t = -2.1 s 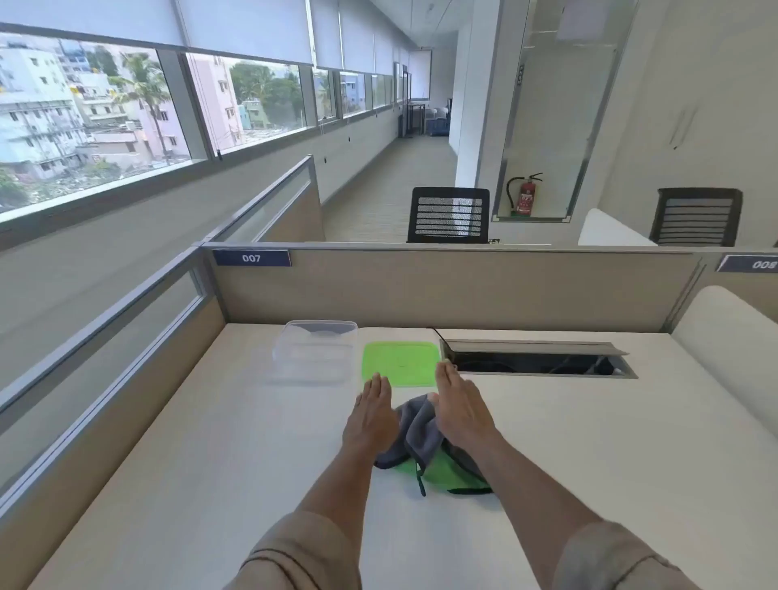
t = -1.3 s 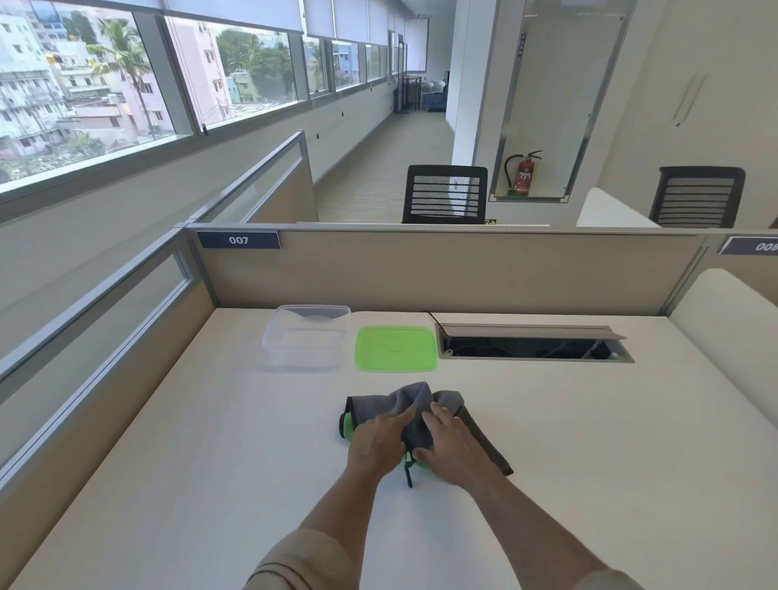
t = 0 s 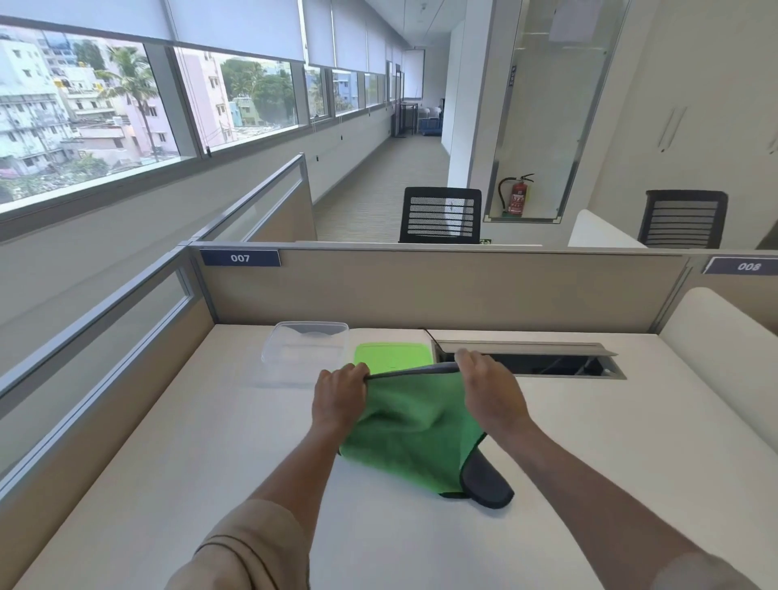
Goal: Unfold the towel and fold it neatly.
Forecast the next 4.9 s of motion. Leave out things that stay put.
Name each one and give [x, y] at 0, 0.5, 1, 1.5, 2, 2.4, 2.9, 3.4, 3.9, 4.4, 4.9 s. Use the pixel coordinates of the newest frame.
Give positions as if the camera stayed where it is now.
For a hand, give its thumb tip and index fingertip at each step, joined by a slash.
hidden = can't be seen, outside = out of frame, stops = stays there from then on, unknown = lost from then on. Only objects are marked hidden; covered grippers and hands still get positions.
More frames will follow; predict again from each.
green and gray towel: [416, 428] [432, 401] [419, 363] [413, 468] [420, 478] [415, 461] [413, 450] [406, 450] [415, 452] [418, 446] [444, 444]
left hand: [353, 380]/[360, 380] [314, 338]/[319, 342] [309, 318]/[312, 318] [312, 457]/[307, 466] [319, 462]/[313, 468] [321, 422]/[319, 423] [328, 408]/[327, 405] [341, 431]/[318, 427] [338, 436]/[325, 437] [339, 407]/[332, 407] [427, 391]/[423, 398]
right hand: [485, 386]/[468, 368] [514, 326]/[503, 318] [526, 336]/[518, 321] [521, 487]/[510, 488] [527, 498]/[526, 494] [502, 426]/[511, 429] [498, 419]/[502, 418] [399, 444]/[401, 433] [335, 495]/[340, 473] [350, 457]/[350, 444] [439, 456]/[436, 450]

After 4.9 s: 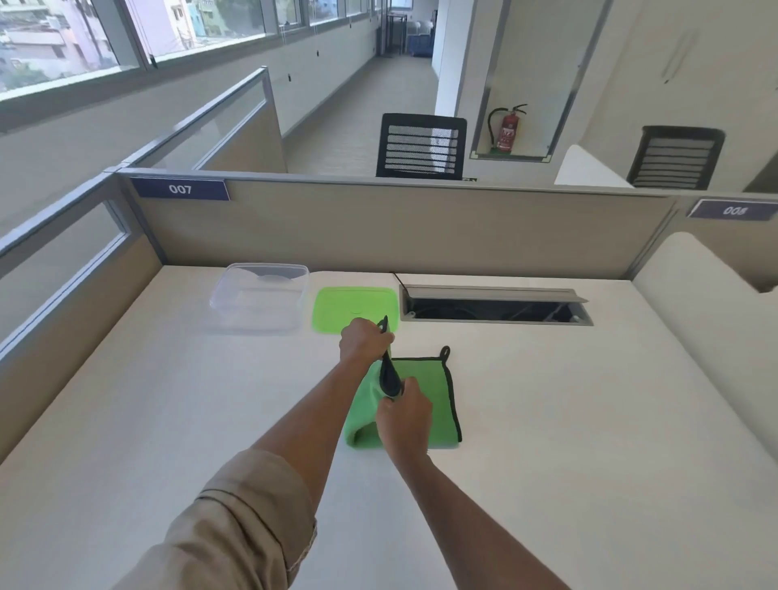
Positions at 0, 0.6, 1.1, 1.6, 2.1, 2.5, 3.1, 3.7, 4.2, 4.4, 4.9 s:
green and gray towel: [401, 395] [418, 399] [424, 399] [414, 399] [409, 402] [410, 410] [413, 384] [407, 379] [406, 379] [406, 382] [407, 386]
left hand: [388, 340]/[383, 347] [452, 368]/[449, 384] [413, 410]/[410, 401] [382, 436]/[392, 422] [382, 432]/[381, 421] [369, 456]/[378, 418] [366, 379]/[359, 393] [360, 375]/[353, 386] [374, 372]/[366, 356] [376, 372]/[365, 359] [375, 374]/[360, 393]
right hand: [395, 407]/[392, 401] [467, 440]/[471, 428] [470, 435]/[458, 404] [449, 445]/[438, 422] [464, 434]/[443, 415] [457, 427]/[453, 415] [448, 376]/[456, 377] [471, 364]/[465, 370] [398, 390]/[402, 361] [405, 393]/[414, 363] [435, 385]/[461, 368]

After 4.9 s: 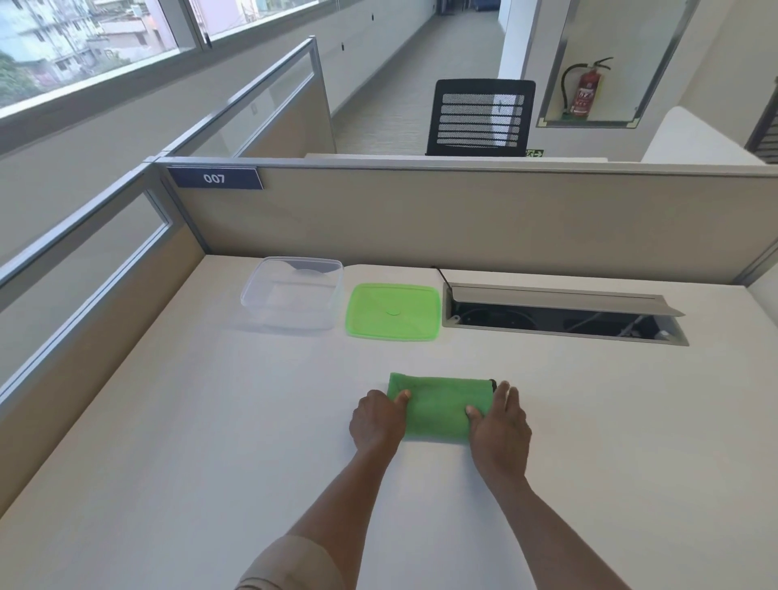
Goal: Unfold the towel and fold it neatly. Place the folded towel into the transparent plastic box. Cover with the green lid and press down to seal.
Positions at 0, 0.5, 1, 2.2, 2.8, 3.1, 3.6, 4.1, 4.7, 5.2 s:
green and gray towel: [440, 408] [431, 416] [392, 419] [281, 269] [287, 277] [288, 282] [294, 285] [294, 290] [290, 288] [287, 287]
left hand: [404, 391]/[386, 410] [392, 395]/[379, 418] [349, 396]/[344, 414] [242, 260]/[238, 272] [259, 268]/[251, 264] [263, 274]/[267, 264] [280, 290]/[283, 294] [272, 300]/[286, 296] [269, 288]/[279, 286] [337, 307]/[349, 308]
right hand: [472, 410]/[505, 391] [458, 419]/[495, 421] [415, 428]/[442, 433] [311, 276]/[331, 270] [322, 285]/[332, 267] [328, 278]/[325, 263] [308, 294]/[319, 295] [316, 301]/[320, 303] [311, 292]/[313, 290] [379, 293]/[381, 277]

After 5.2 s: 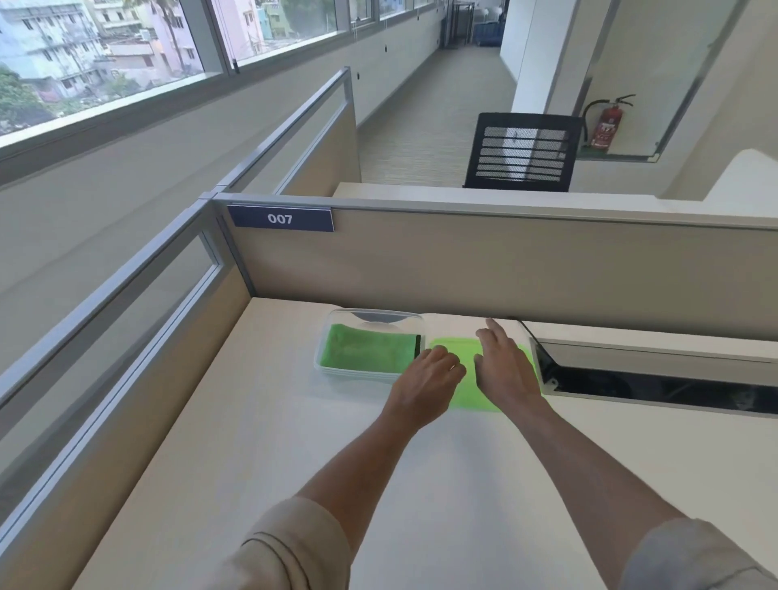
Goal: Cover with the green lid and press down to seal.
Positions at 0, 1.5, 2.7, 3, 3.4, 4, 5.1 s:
green plastic lid: [475, 373] [512, 365] [408, 340] [386, 339] [375, 345] stops
left hand: [442, 379]/[453, 380] [468, 381]/[480, 382] [361, 323]/[348, 307] [341, 328]/[328, 307] [335, 332]/[321, 315] [339, 329]/[326, 311] [334, 333]/[328, 305]
right hand: [487, 361]/[487, 341] [578, 397]/[566, 385] [468, 327]/[474, 314] [428, 341]/[443, 312] [416, 347]/[425, 324] [424, 340]/[431, 318] [426, 345]/[430, 316]

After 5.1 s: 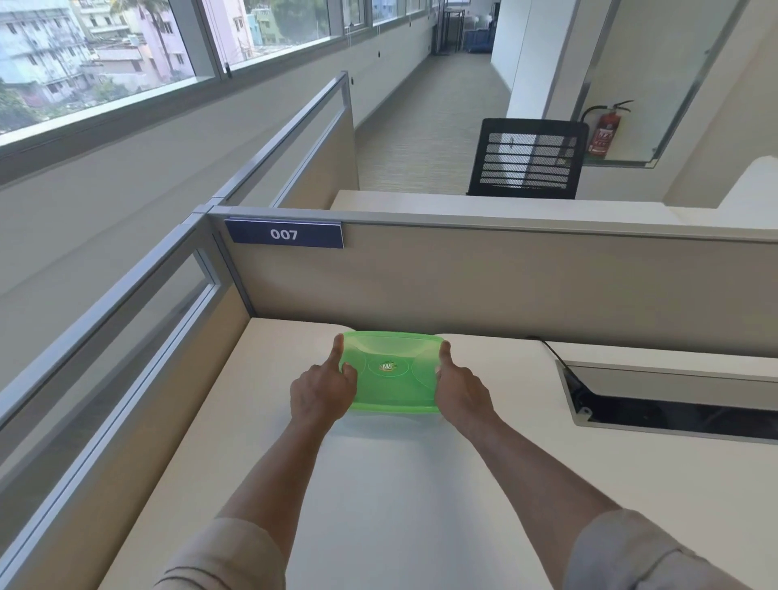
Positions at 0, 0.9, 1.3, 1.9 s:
left hand: [344, 362]/[336, 329] [393, 364]/[382, 334] [397, 373]/[385, 342] [397, 373]/[382, 342]
right hand: [447, 373]/[449, 340] [414, 367]/[423, 341] [411, 377]/[419, 348] [411, 378]/[421, 350]

